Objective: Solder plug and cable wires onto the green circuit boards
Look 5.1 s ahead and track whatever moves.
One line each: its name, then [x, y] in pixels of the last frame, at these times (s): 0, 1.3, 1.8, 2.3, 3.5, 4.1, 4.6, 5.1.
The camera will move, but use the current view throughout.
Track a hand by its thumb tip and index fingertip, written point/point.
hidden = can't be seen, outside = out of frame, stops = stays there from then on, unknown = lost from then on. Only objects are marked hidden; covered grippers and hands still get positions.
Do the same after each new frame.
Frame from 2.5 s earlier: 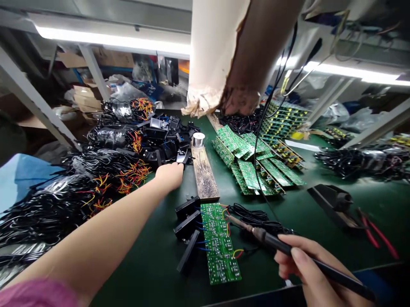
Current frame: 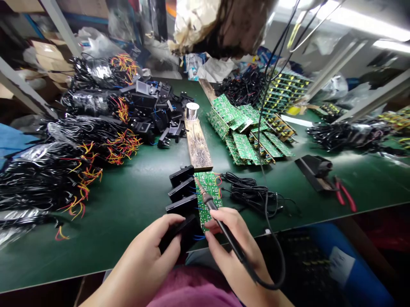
black soldering iron: [224, 229] [271, 227] [290, 228] [281, 233] [280, 229] [285, 227] [283, 228] [280, 228]
black plug housing with blue wires: [180, 230] [192, 217] [197, 218] [198, 219] [199, 219] [198, 219] [198, 218] [195, 217]
left hand: [179, 232]/[187, 222] [192, 231]/[197, 228] [196, 226]/[201, 225] [197, 227]/[203, 224] [196, 225]/[203, 224] [198, 225]/[202, 227] [199, 226]/[202, 227] [201, 228]/[202, 232]
right hand: [215, 231]/[209, 216] [245, 225]/[250, 208] [279, 221]/[269, 216] [260, 225]/[253, 227] [262, 223]/[255, 225] [273, 219]/[265, 218] [268, 221]/[261, 219] [265, 219]/[258, 219]

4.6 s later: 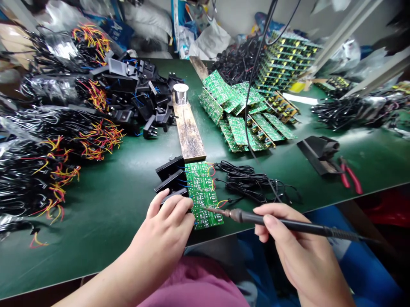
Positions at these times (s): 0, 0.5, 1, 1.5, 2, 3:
black soldering iron: [282, 223] [279, 223] [276, 228] [274, 230] [272, 236] [301, 231]
right hand: [265, 215]/[257, 213] [261, 213]/[253, 213] [253, 220]/[246, 218] [249, 221]/[243, 220] [250, 227]/[244, 225] [284, 220]/[275, 215]

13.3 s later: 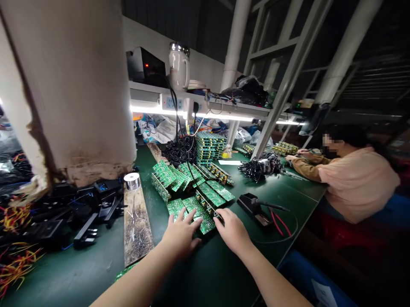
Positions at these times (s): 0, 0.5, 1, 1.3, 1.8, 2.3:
green circuit board: [126, 272] [126, 272] [126, 272] [126, 272] [126, 272] outside
green circuit board: [179, 215] [183, 245] [179, 291] [181, 297] [178, 302] outside
green circuit board: [199, 214] [210, 249] [214, 288] [214, 288] [208, 292] [183, 296]
green circuit board: [208, 206] [221, 225] [223, 248] [226, 256] [225, 268] [206, 273]
left hand: [199, 240]/[203, 219] [208, 281]/[214, 254] outside/[210, 293] outside/[204, 302] outside outside
right hand: [214, 218]/[216, 213] [229, 241]/[227, 236] [231, 265]/[231, 247] [235, 276]/[234, 256] [234, 301]/[233, 273] [214, 306]/[214, 277]

